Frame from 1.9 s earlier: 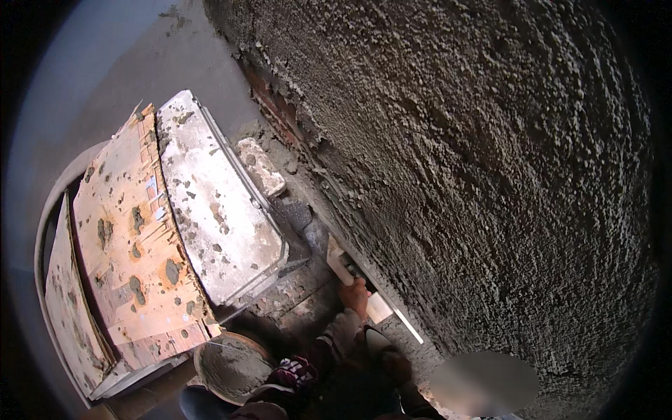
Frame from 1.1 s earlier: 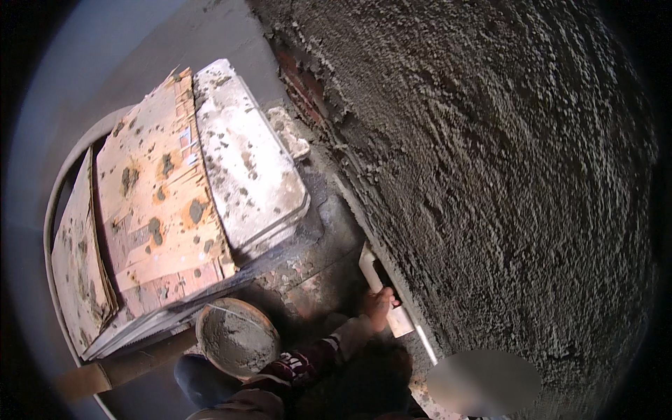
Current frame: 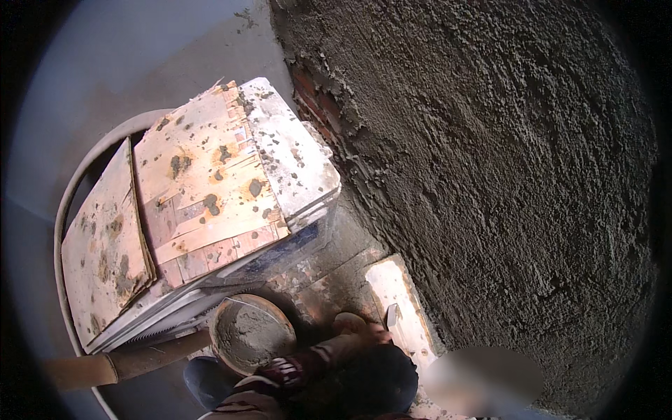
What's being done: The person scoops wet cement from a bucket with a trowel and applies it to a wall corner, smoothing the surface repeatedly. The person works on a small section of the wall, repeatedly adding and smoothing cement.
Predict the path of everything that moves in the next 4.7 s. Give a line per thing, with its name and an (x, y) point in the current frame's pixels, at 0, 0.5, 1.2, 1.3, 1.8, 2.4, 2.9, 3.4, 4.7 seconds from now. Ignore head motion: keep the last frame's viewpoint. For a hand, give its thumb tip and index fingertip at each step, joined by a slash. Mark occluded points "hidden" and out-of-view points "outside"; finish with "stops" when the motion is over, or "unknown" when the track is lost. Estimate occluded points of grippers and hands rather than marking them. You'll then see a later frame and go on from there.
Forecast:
round cement bucket: (252, 334) (255, 335) (283, 336) (288, 335) (299, 325) (316, 313) (320, 313) (320, 314) (290, 371)
steel trowel with wooden handle: hidden (398, 327) (393, 311) (395, 314) (395, 330) (338, 309) (332, 328) (346, 303) (374, 335)
left hand: (391, 343)/(393, 341) (229, 338)/(211, 331) (261, 359)/(257, 354) (266, 355)/(259, 356) (277, 340)/(275, 338) (288, 323)/(286, 316) (307, 323)/(307, 312) (304, 325)/(306, 308) (248, 396)/(240, 372)
right hand: (406, 383)/(412, 377) (406, 371)/(413, 361) (395, 336)/(409, 324) (396, 344)/(410, 331) (405, 358)/(414, 348) (373, 309)/(369, 295) (355, 335)/(348, 323) (376, 319)/(370, 307) (391, 347)/(400, 324)

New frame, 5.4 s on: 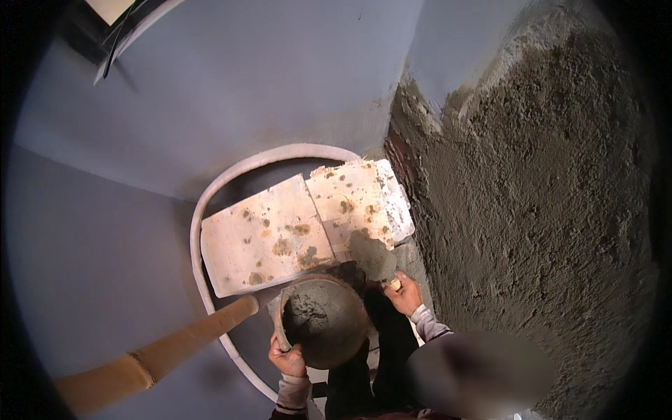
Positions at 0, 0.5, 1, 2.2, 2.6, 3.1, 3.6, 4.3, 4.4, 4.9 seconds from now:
round cement bucket: (320, 321) (291, 299) (314, 289) (303, 178) (304, 180) (292, 188) stops
steel trowel with wooden handle: (379, 265) (378, 173) (414, 139) (360, 178) (319, 206) (326, 208) (323, 225) (321, 215) (338, 206) (316, 222)
left hand: (296, 346)/(287, 328) (266, 328)/(257, 310) (268, 328)/(255, 316) (282, 199)/(277, 180) (295, 201)/(294, 185) (277, 214)/(279, 194) (281, 212)/(286, 200) (278, 214)/(281, 194) (282, 214)/(285, 198) (273, 209)/(275, 192)
right hand: (382, 287)/(389, 276) (374, 199)/(380, 192) (384, 147)/(384, 152) (380, 202)/(380, 191) (333, 218)/(338, 218) (345, 218)/(355, 223) (335, 244)/(334, 229) (341, 234)/(340, 217) (354, 222)/(356, 207) (335, 240)/(347, 235)

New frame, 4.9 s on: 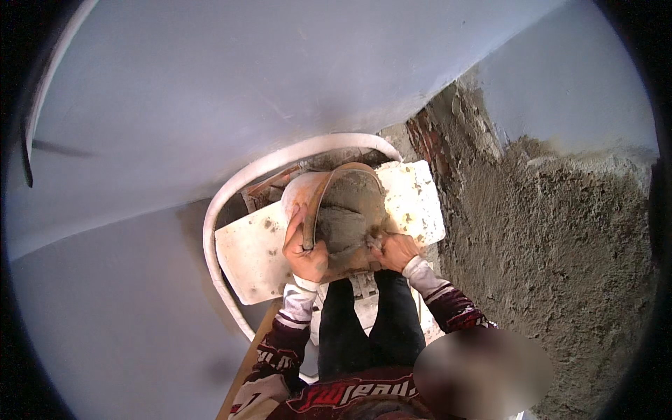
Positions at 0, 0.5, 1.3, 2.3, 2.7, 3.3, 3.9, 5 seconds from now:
round cement bucket: (337, 216) (329, 206) (296, 220) (311, 219) (319, 217) stops
steel trowel with wooden handle: (351, 232) (366, 211) (339, 220) (347, 203) (329, 243) (341, 243) (335, 240) (362, 220)
left hand: (315, 242)/(316, 222) (313, 234)/(306, 206) (269, 259)/(258, 238) (292, 248)/(287, 224) (301, 245)/(300, 231) (305, 247)/(305, 240) stops
right hand: (373, 253)/(383, 246) (386, 234)/(394, 222) (368, 229)/(364, 218) (373, 222)/(373, 205) (358, 262)/(356, 247) (364, 254)/(360, 244) (360, 255)/(362, 245) (401, 227)/(395, 218)

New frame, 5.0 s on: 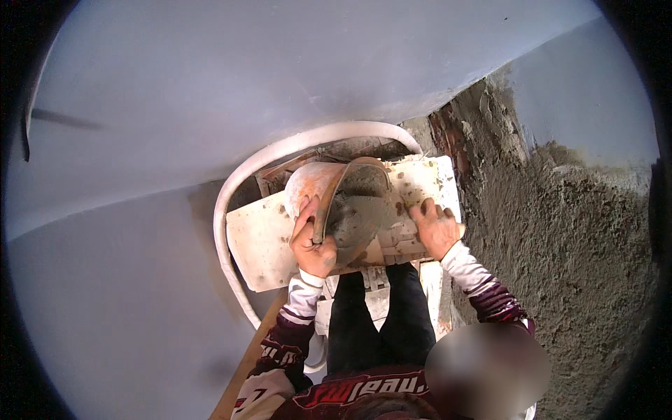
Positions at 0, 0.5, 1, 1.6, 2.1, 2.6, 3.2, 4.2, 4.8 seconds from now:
round cement bucket: (341, 210) (346, 209) (341, 205) (346, 199) (343, 200) (338, 200) (343, 193) (337, 192) (345, 203)
steel trowel with wooden handle: (382, 212) (359, 242) (363, 224) (387, 214) (440, 173) (434, 135) (448, 125) (378, 204) (361, 238)
left hand: (322, 237)/(324, 226) (336, 240)/(337, 233) (318, 235)/(312, 206) (321, 231)/(315, 198) (320, 230)/(317, 199) (311, 238)/(303, 205) (323, 230)/(314, 197) (325, 220)/(325, 197) (335, 233)/(340, 225)
right hand: (421, 222)/(416, 213) (367, 253)/(366, 241) (390, 240)/(394, 229) (398, 234)/(405, 226) (440, 195)/(449, 196) (433, 142)/(433, 150) (451, 126)/(448, 129) (414, 217)/(413, 200) (373, 243)/(373, 235)

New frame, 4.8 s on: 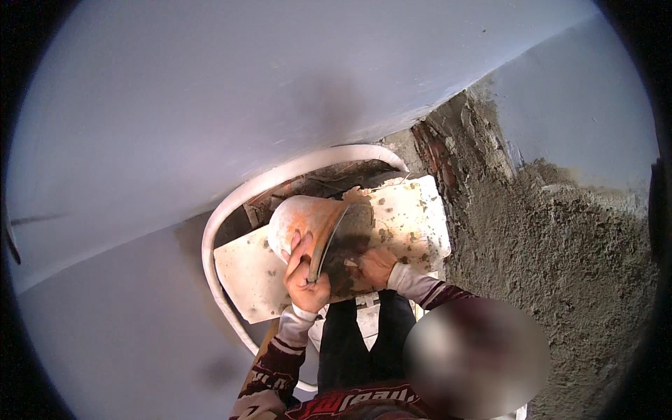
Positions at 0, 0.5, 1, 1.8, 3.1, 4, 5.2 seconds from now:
round cement bucket: (321, 243) (321, 242) (318, 236) (316, 232) (312, 228) stops
steel trowel with wooden handle: (344, 268) (356, 220) (326, 265) (370, 222) (417, 135) (439, 149) (424, 143)
left hand: (314, 273)/(318, 265) (310, 275)/(314, 264) (301, 274)/(294, 243) (296, 267)/(282, 234) (289, 262)/(271, 233) (286, 255)/(273, 226) (284, 253)/(270, 225)
right hand: (356, 273)/(356, 264) (386, 243)/(377, 225) (351, 284)/(344, 270) (382, 245)/(383, 230) (417, 133)/(415, 136) (440, 156)/(433, 159) (416, 158)/(416, 160)

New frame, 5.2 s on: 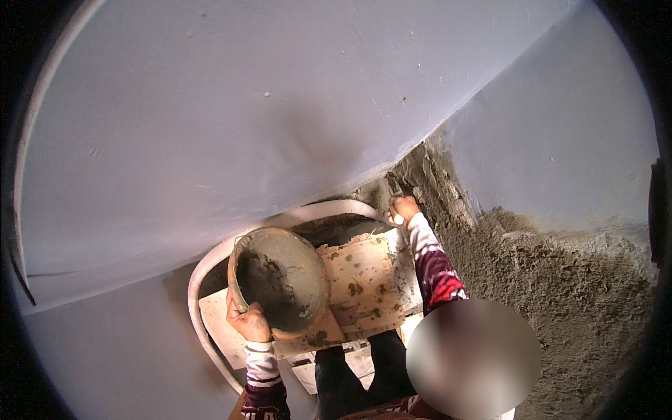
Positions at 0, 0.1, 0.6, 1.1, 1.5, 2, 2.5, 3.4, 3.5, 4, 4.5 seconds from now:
steel trowel with wooden handle: (396, 193) (391, 192) (399, 188) (409, 190) (422, 191) (427, 214) (414, 204) (412, 194) (418, 202) (382, 199) (373, 192)
left hand: (255, 307)/(242, 282) (255, 308)/(241, 283) (251, 306)/(238, 280) (247, 302)/(234, 277) (244, 301)/(234, 276) (241, 301)/(230, 279) (243, 300)/(232, 274) (244, 300)/(234, 276) (245, 299)/(235, 275) (244, 302)/(235, 278) (250, 304)/(240, 277)
right hand: (388, 209)/(389, 210) (385, 209)/(389, 210) (396, 208)/(397, 206) (409, 211)/(406, 208) (423, 216)/(422, 207) (427, 244)/(425, 229) (415, 225)/(419, 223) (413, 213)/(416, 208) (416, 224)/(422, 216) (384, 202)/(375, 202) (380, 184)/(372, 185)

